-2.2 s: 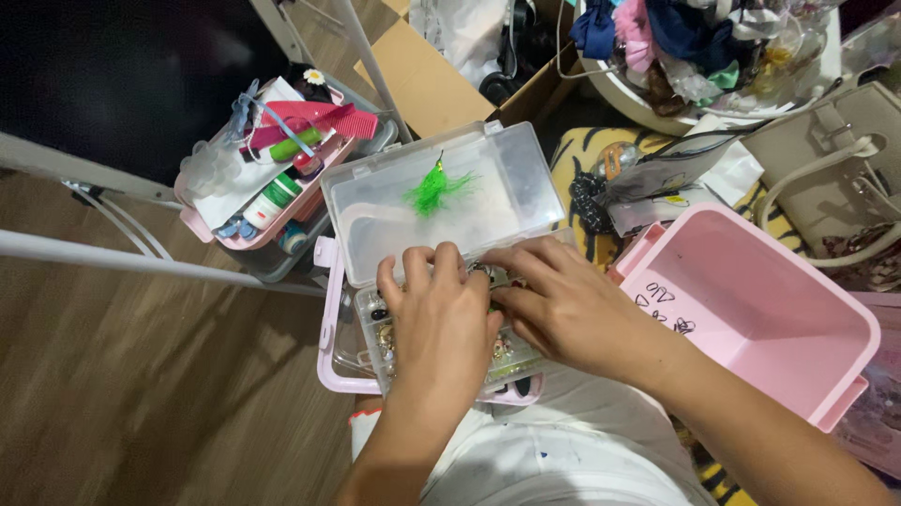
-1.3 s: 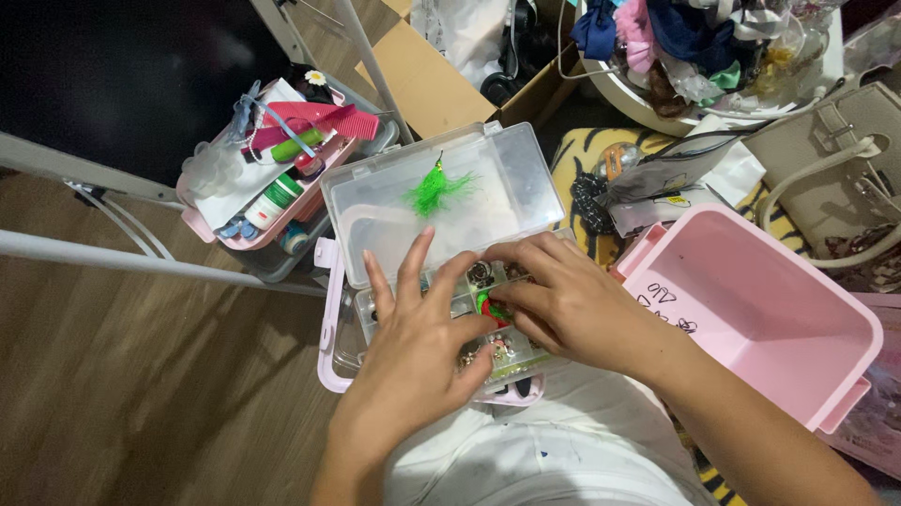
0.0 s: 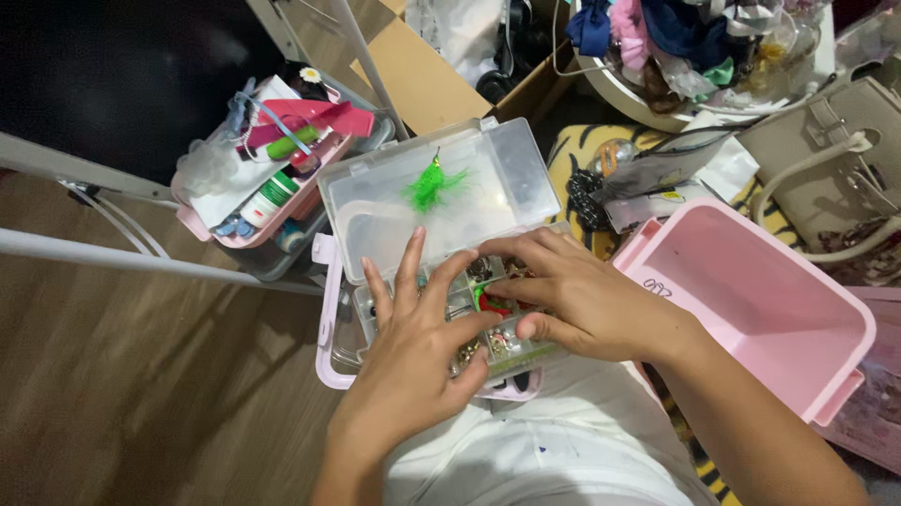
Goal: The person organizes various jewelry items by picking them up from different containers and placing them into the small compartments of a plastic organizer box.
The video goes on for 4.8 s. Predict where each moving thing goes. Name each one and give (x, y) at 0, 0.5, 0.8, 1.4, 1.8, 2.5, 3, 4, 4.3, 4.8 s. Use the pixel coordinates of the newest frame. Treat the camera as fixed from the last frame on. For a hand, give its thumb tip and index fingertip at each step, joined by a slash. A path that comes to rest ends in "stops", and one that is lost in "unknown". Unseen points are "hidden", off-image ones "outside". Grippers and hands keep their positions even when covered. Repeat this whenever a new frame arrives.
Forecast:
green feather earring: (429, 184) (429, 184) (429, 184) (429, 184) (426, 178) (450, 252) (502, 291) (495, 327) (481, 305) (484, 297)
left hand: (479, 358)/(491, 330) (462, 347)/(493, 331) (466, 352)/(500, 324) (451, 338)/(477, 316) (398, 234)/(401, 201) (458, 263)/(461, 236) (498, 301)/(480, 306) (475, 327)/(488, 307) (445, 307)/(457, 286) (485, 312)/(471, 286)
right hand: (513, 340)/(494, 297) (507, 345)/(495, 301) (507, 341)/(493, 297) (516, 250)/(502, 232) (452, 154)/(432, 146) (480, 251)/(474, 234) (524, 296)/(510, 273) (503, 298)/(499, 283) (495, 297)/(499, 287) (514, 310)/(507, 292)

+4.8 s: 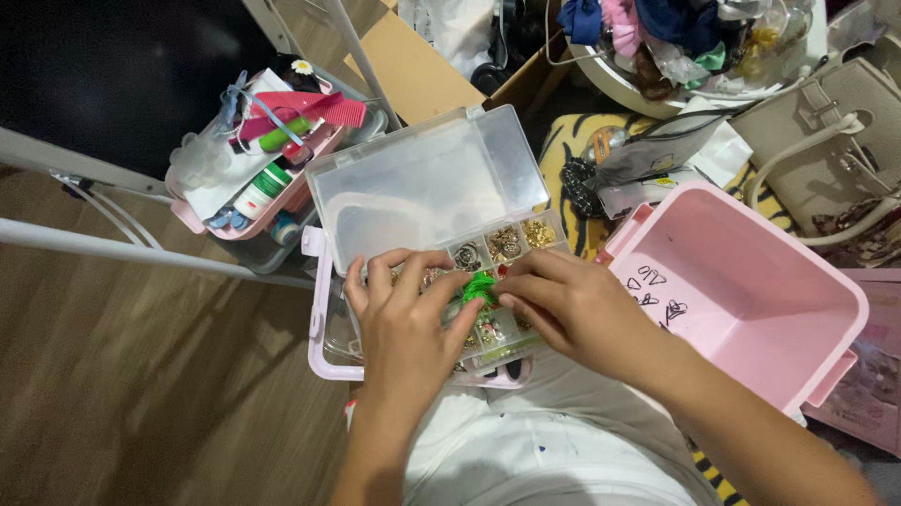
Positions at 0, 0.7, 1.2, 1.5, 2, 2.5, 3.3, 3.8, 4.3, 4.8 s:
left hand: (481, 305)/(468, 280) (467, 322)/(468, 300) (474, 330)/(465, 316) (428, 329)/(442, 306) (450, 334)/(472, 303) (458, 346)/(480, 329) (482, 333)/(478, 307) (462, 316)/(459, 284) (494, 359)/(494, 321) (468, 337)/(467, 304)
right hand: (511, 303)/(503, 286) (527, 319)/(502, 303) (522, 320)/(507, 297) (499, 366)/(467, 309) (504, 362)/(475, 297) (524, 346)/(486, 299) (503, 364)/(481, 289) (506, 359)/(483, 293) (528, 365)/(501, 305) (505, 363)/(481, 320)

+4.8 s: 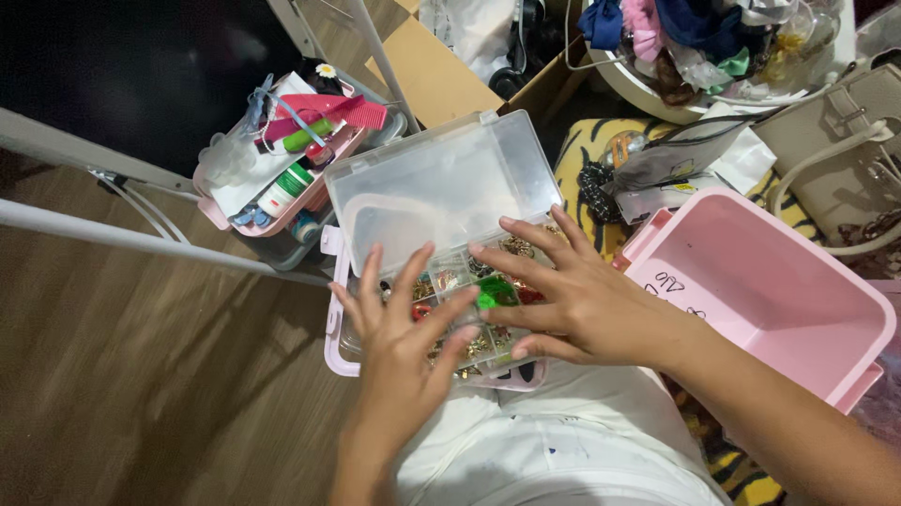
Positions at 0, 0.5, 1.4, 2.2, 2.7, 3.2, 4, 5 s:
left hand: (475, 332)/(475, 300) (492, 355)/(489, 332) (502, 365)/(488, 303) (509, 366)/(497, 310) (486, 355)/(461, 279) (512, 363)/(495, 312) (503, 379)/(477, 297) (422, 280)/(355, 236)
right hand: (512, 358)/(489, 316) (523, 359)/(503, 317) (524, 349)/(510, 301) (507, 353)/(518, 303) (516, 364)/(501, 304) (508, 349)/(505, 296) (505, 353)/(490, 285) (573, 183)/(560, 158)

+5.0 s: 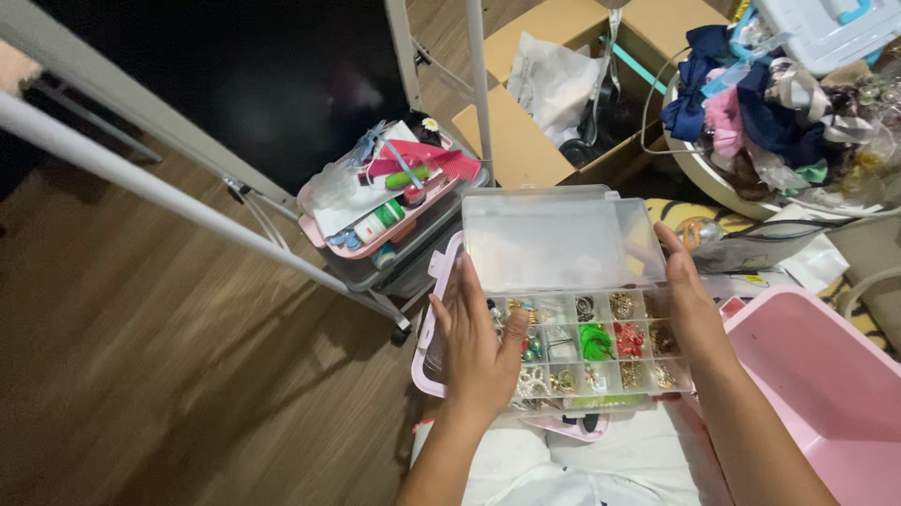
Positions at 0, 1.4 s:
clear plastic compartment organizer box: (570, 297) (512, 282)
left hand: (524, 313)/(460, 261) (585, 339)/(541, 262)
right hand: (679, 249)/(657, 224) (580, 235)/(546, 204)

